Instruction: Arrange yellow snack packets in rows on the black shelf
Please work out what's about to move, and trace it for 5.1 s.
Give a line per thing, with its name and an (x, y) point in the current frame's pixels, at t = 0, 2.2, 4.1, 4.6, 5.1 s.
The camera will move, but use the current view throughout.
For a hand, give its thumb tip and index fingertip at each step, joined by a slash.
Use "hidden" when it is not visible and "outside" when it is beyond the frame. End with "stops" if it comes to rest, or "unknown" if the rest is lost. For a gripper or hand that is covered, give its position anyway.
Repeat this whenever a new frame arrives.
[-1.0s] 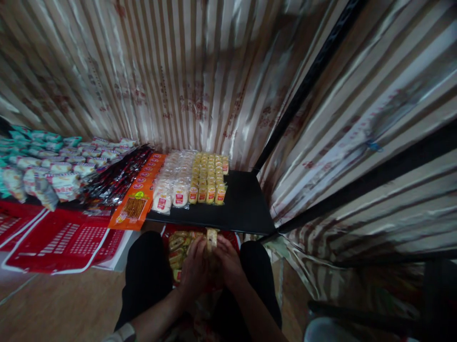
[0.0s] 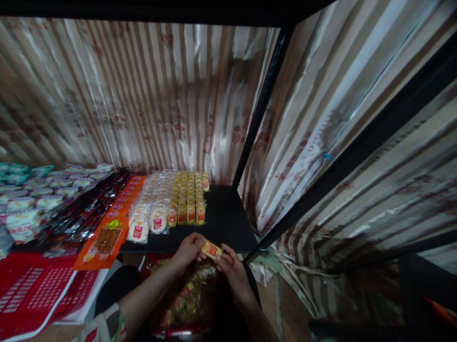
yellow snack packet: (211, 251) hidden (207, 187) stops

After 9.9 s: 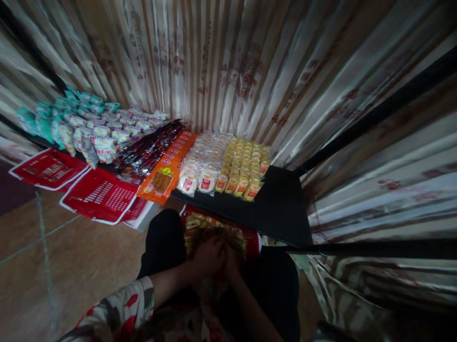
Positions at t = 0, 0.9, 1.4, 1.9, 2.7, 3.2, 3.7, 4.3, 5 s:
yellow snack packet: hidden hidden hidden (230, 230) (274, 188) (267, 173) stops
left hand: (222, 251)/(226, 242) (207, 239)/(209, 233) (210, 234)/(210, 230) (229, 235)/(230, 229) (279, 208)/(272, 198) (274, 191)/(269, 183) (270, 188)/(266, 181) (272, 188)/(265, 182) (280, 211)/(277, 200)

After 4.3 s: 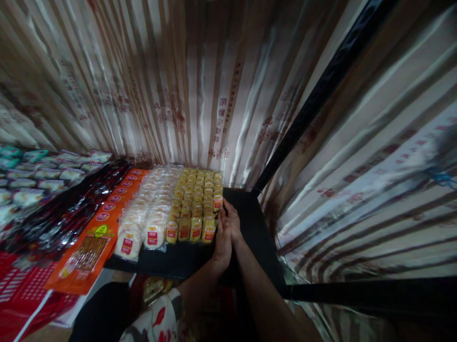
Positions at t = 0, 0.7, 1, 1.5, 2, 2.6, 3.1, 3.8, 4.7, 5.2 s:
yellow snack packet: hidden hidden hidden hidden hidden hidden hidden (209, 291) (227, 219) (219, 208)
left hand: (226, 221)/(221, 213) (236, 254)/(233, 236) (224, 324)/(220, 284) (156, 302)/(161, 286) (150, 287)/(152, 278) (162, 302)/(173, 284) (177, 322)/(189, 302) (202, 305)/(199, 292) (235, 253)/(228, 237) (229, 232)/(223, 220)
right hand: (222, 208)/(220, 200) (232, 229)/(233, 221) (221, 276)/(219, 260) (167, 305)/(161, 292) (157, 288)/(157, 281) (171, 299)/(168, 294) unknown

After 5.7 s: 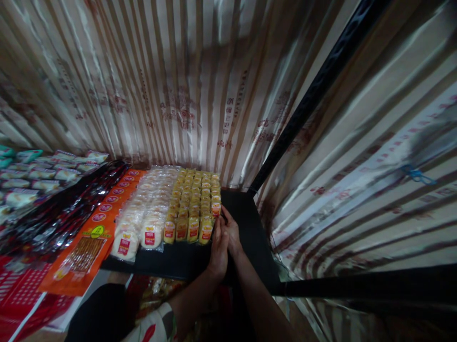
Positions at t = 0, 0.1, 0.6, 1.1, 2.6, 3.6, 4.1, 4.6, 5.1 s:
yellow snack packet: hidden hidden hidden hidden hidden (211, 294) (219, 279) (231, 265) (226, 227)
left hand: (226, 231)/(220, 218) (226, 230)/(221, 218) (227, 232)/(223, 219) (209, 307)/(213, 281) (170, 312)/(175, 297) (201, 309)/(203, 291) (205, 269)/(207, 278) (220, 272)/(223, 277) (223, 273)/(231, 261)
right hand: (219, 215)/(220, 205) (220, 216)/(221, 205) (222, 218)/(223, 206) (211, 276)/(210, 261) (183, 299)/(181, 294) (227, 287)/(218, 284) (232, 298)/(228, 276) (237, 275)/(236, 262) (228, 230)/(228, 218)

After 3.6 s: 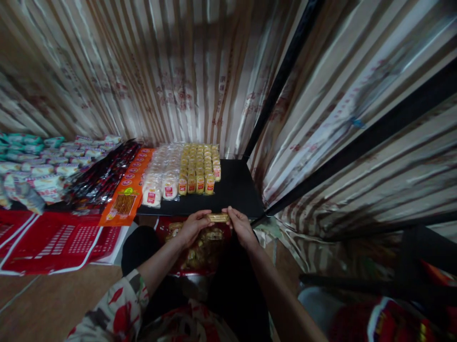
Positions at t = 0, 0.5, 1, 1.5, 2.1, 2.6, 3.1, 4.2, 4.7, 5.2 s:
yellow snack packet: (218, 218) (223, 210) (230, 202) (226, 182) (218, 176) stops
left hand: (212, 219)/(213, 213) (213, 203)/(214, 208) (223, 203)/(225, 206) (225, 207)/(230, 200) (226, 205)/(225, 188) (226, 203)/(224, 187) (225, 200)/(223, 187) (190, 236)/(194, 230) (185, 234)/(187, 230) (188, 229)/(190, 224)
right hand: (228, 207)/(222, 212) (231, 212)/(229, 206) (234, 201)/(234, 199) (227, 182)/(227, 174) (221, 179)/(222, 168) (220, 177)/(223, 169) (222, 171)/(223, 168) (199, 228)/(196, 227) (198, 234)/(192, 231) (200, 229)/(196, 223)

